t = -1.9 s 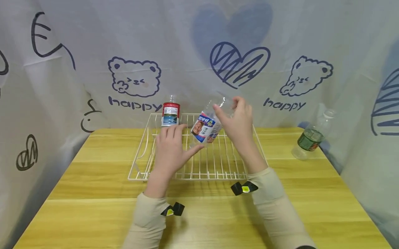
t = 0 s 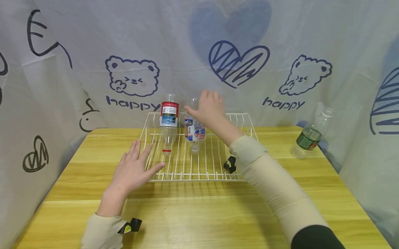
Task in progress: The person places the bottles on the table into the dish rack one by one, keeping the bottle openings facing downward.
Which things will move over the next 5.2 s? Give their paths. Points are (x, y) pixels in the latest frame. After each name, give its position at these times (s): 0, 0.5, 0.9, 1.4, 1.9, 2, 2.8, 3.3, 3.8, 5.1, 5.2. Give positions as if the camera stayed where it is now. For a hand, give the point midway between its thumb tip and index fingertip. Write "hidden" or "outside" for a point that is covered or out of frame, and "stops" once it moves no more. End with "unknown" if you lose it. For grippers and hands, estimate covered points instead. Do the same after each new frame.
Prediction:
right hand: (193, 105) (192, 108) (193, 106) (193, 106) (192, 107) (192, 107) (195, 99) (206, 95) (228, 96) (287, 135) (291, 139)

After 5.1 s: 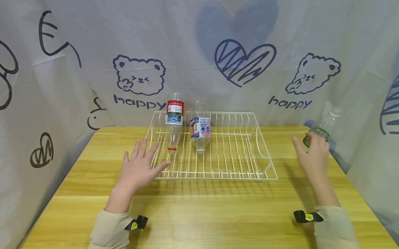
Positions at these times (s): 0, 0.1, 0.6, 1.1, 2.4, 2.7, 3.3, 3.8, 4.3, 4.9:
clear bottle with green label: (320, 132) (320, 132) (320, 132) (320, 132) (317, 133) (312, 128) (296, 122) (280, 122) (265, 126) (250, 132)
right hand: (294, 134) (298, 139) (309, 151) (308, 150) (302, 147) (299, 142) (296, 134) (291, 131) (284, 127) (275, 123)

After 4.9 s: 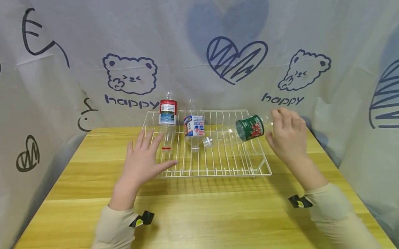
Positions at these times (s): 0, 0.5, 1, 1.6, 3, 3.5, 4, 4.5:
clear bottle with green label: (243, 130) (237, 131) (233, 131) (232, 131) (225, 128) (226, 129) (226, 129) (232, 123)
left hand: (171, 145) (198, 142) (212, 144) (213, 142) (210, 143) (212, 144) (211, 144) (209, 140)
right hand: (268, 120) (264, 117) (261, 115) (258, 113) (248, 108) (244, 106) (242, 105) (247, 101)

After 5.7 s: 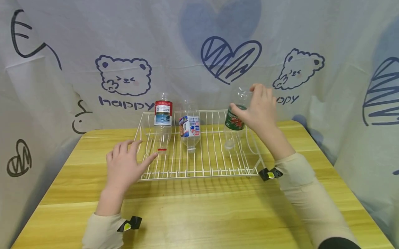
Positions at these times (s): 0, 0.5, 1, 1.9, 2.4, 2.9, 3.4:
clear bottle with green label: (235, 120) (231, 121) (228, 120) (226, 118) stops
right hand: (238, 99) (232, 100) (228, 97) (221, 97) (220, 98) (220, 97) (226, 97)

